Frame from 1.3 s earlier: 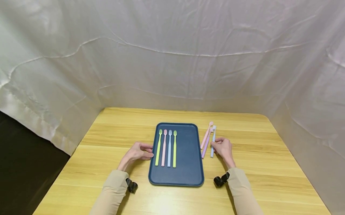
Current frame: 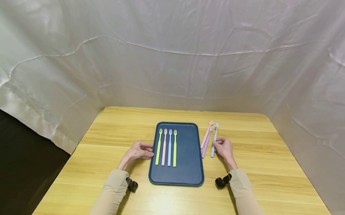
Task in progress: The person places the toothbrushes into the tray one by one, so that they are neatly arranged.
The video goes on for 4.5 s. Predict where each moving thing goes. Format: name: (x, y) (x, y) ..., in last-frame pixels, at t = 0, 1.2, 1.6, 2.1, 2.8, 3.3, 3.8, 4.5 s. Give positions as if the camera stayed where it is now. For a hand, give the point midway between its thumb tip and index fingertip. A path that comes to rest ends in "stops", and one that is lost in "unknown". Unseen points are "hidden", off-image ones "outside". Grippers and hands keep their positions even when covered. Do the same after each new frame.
light blue toothbrush: (215, 140) (213, 138) (208, 138) (201, 139) (194, 142) (190, 144) (187, 146) (184, 148)
right hand: (215, 141) (212, 138) (207, 139) (201, 140) (195, 142) (190, 145) (187, 147) (185, 148)

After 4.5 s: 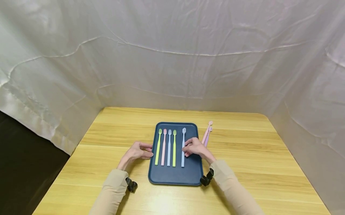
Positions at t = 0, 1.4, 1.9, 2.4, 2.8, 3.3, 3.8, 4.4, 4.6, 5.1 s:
right hand: (184, 148) (182, 149) (182, 148) (181, 148) (180, 148) (180, 148) (180, 148) (183, 145) (189, 141) (208, 138)

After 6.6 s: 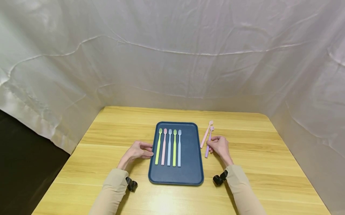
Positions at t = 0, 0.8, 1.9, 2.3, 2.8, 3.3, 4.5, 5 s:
purple toothbrush: (209, 142) (210, 142) (211, 142) (211, 141) (208, 140) (202, 141) (189, 145) (187, 146)
right hand: (210, 141) (211, 141) (211, 140) (211, 140) (208, 139) (202, 140) (189, 143) (187, 145)

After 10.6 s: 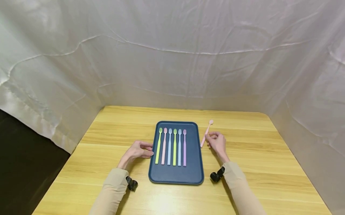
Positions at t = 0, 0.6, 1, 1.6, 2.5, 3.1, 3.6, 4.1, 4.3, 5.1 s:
pale pink toothbrush: (206, 134) (206, 137) (209, 144) (209, 145) (209, 145) (211, 144) (210, 143) (209, 143) (207, 144) (196, 145)
right hand: (208, 135) (208, 139) (210, 146) (209, 145) (209, 145) (211, 144) (210, 143) (208, 144) (207, 144) (196, 145)

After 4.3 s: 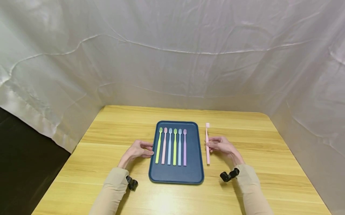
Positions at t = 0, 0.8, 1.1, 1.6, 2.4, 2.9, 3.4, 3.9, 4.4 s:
pale pink toothbrush: (208, 144) (197, 144) (194, 145) (192, 147) (192, 147) (191, 148) (190, 148) (190, 148) hidden
right hand: (207, 144) (197, 145) (195, 146) (193, 147) stops

